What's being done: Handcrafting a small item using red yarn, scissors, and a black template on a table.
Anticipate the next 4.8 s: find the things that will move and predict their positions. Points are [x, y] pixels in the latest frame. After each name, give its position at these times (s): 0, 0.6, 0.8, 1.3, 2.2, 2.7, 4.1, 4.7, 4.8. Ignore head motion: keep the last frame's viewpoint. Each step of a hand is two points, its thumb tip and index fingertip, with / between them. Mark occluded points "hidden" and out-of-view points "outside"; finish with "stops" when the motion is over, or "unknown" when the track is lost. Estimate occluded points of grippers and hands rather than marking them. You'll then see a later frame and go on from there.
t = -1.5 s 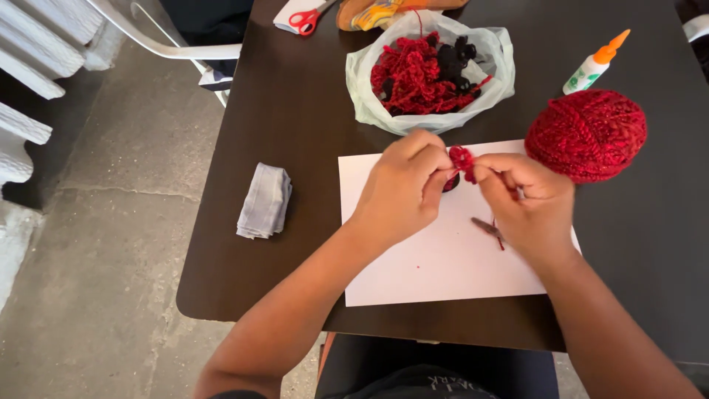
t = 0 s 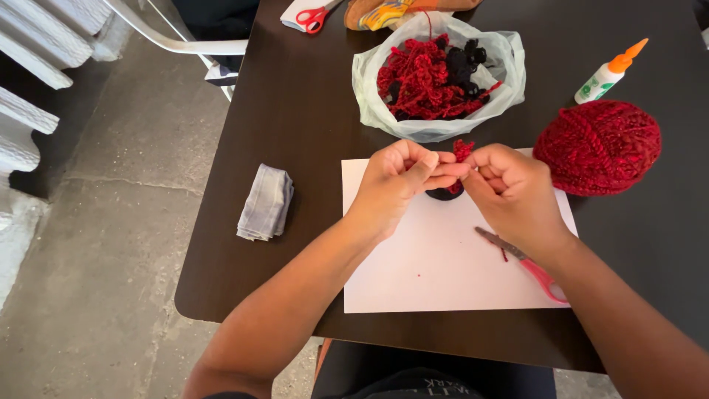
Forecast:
small red yarn bundle: [462, 153] [450, 130] [425, 129] [432, 118] hidden hidden hidden hidden hidden
small black yarn ball: [444, 191] [444, 191] [444, 191] [444, 191] [444, 191] [477, 174] [536, 196] stops
looped black yarn bundle: hidden hidden hidden hidden hidden [413, 171] [434, 145] [458, 177] [439, 150]
left hand: [435, 156]/[439, 165] [447, 154]/[444, 150] [440, 150]/[439, 146] [432, 162]/[451, 126] [420, 207]/[419, 178] [402, 132]/[402, 140] [445, 171]/[453, 131] [460, 203]/[479, 161] [445, 172]/[458, 134]
right hand: [464, 169]/[460, 172] [463, 133]/[456, 141] [438, 138]/[429, 147] [445, 141]/[442, 129] [485, 162]/[473, 156] [488, 197]/[465, 168] [456, 190]/[447, 197] [468, 168]/[457, 164] [444, 197]/[439, 199]

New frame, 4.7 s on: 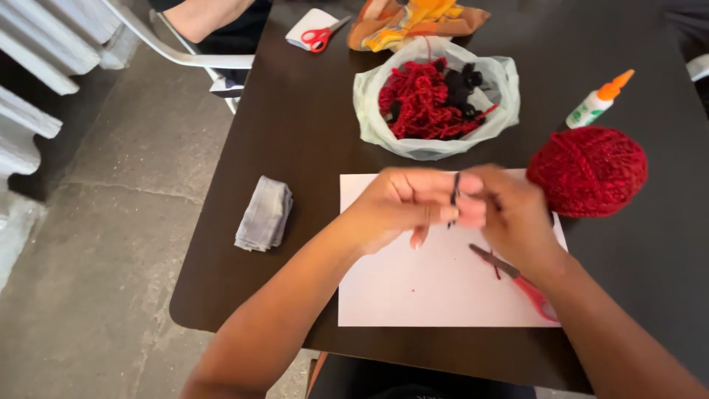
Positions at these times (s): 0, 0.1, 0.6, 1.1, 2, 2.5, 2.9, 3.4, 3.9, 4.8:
looped black yarn bundle: [455, 194] [437, 167] [457, 206] [455, 208] [417, 142] [429, 160] [451, 198] [457, 200] [442, 165] [394, 150]
left hand: [456, 219]/[475, 179] [442, 188]/[455, 153] [448, 221]/[478, 191] [433, 212]/[475, 208] [414, 148]/[433, 124] [422, 155]/[445, 137] [449, 194]/[449, 222] [452, 195]/[461, 217] [439, 174]/[451, 156] [390, 139]/[392, 160]
right hand: [465, 186]/[454, 181] [442, 212]/[436, 215] [483, 178]/[466, 172] [492, 172]/[481, 174] [444, 212]/[440, 213] [448, 204]/[442, 199] [474, 177]/[467, 179] [486, 172]/[479, 176] [460, 188]/[456, 194] [550, 305]/[550, 284]

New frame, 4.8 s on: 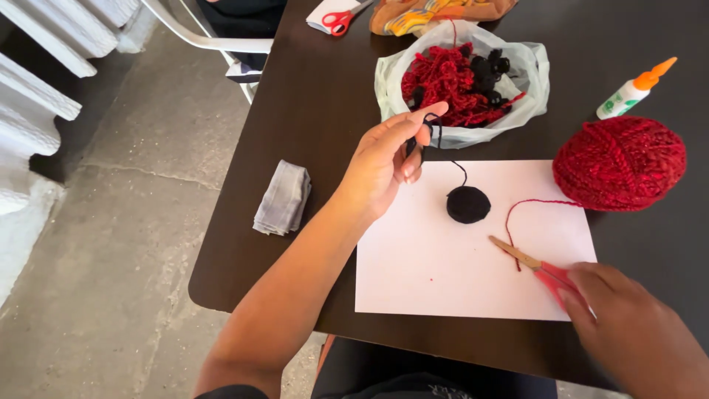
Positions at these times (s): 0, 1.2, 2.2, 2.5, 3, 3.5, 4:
looped black yarn bundle: [421, 134] [459, 169] [434, 134] [422, 130] [451, 166] [468, 171] [481, 190]
pink-handled scissors: [544, 269] [497, 238] [523, 274] stops
left hand: [418, 123]/[419, 145] [456, 153]/[456, 188] [421, 131]/[427, 161] [399, 115]/[413, 146] [453, 136]/[464, 150] [468, 148]/[483, 157] [480, 165]/[492, 174]
right hand: [573, 299]/[573, 278] [515, 285]/[483, 298] [574, 270]/[583, 286] [446, 197]/[444, 160] [545, 114]/[532, 134] [490, 161]/[477, 151] [486, 191]/[461, 152]

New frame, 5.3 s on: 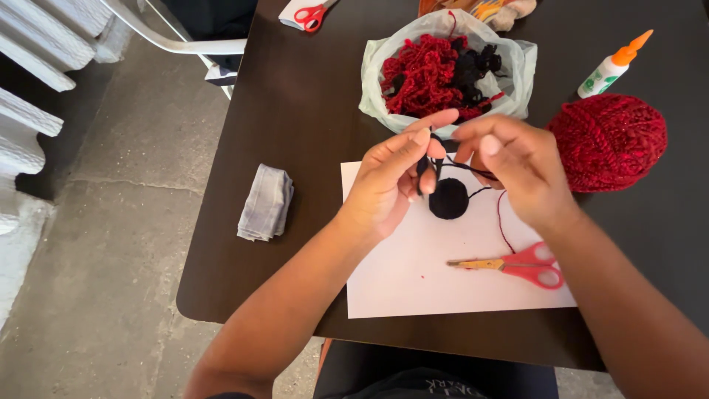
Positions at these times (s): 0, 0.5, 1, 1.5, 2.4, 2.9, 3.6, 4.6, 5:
looped black yarn bundle: [431, 158] [439, 168] [450, 167] [451, 152] [445, 158] [430, 148] [426, 146] [430, 158] [416, 155]
left hand: [424, 128]/[442, 149] [432, 143]/[451, 161] [442, 144]/[460, 153] [433, 143]/[448, 140] [434, 138]/[450, 147] [443, 155]/[437, 149] [433, 141]/[429, 141] [437, 164]/[426, 163] [430, 157]/[402, 162]
right hand: [486, 140]/[458, 135] [452, 150]/[452, 152] [437, 202]/[438, 180] [426, 180]/[467, 134] [475, 142]/[476, 153] [478, 135]/[452, 136] [447, 157]/[449, 157] [459, 146]/[459, 153] [545, 216]/[543, 221]

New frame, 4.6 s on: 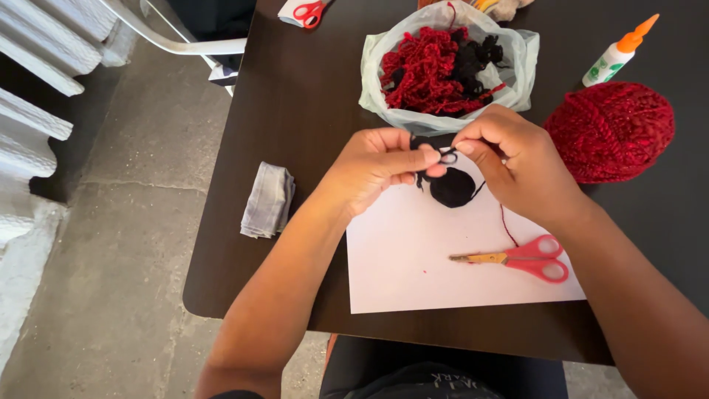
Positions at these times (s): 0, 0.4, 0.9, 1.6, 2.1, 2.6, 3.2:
looped black yarn bundle: [430, 152] [415, 149] [410, 145] [417, 149] [413, 144] [429, 150] [433, 153]
pink-handled scissors: [513, 258] [513, 258] [514, 261] [460, 206] [500, 246] [502, 242] [484, 255]
left hand: [437, 158]/[426, 157] [429, 151]/[401, 156] [421, 145]/[412, 148] [429, 150]/[407, 154] [425, 140]/[391, 157] [435, 153]/[411, 162] [437, 165]/[417, 167]
right hand: [459, 140]/[459, 146] [549, 209]/[547, 214] [553, 272]/[545, 256] [499, 218]/[448, 265] [528, 273]/[536, 261] [545, 254]/[556, 254] [470, 169]/[457, 140]

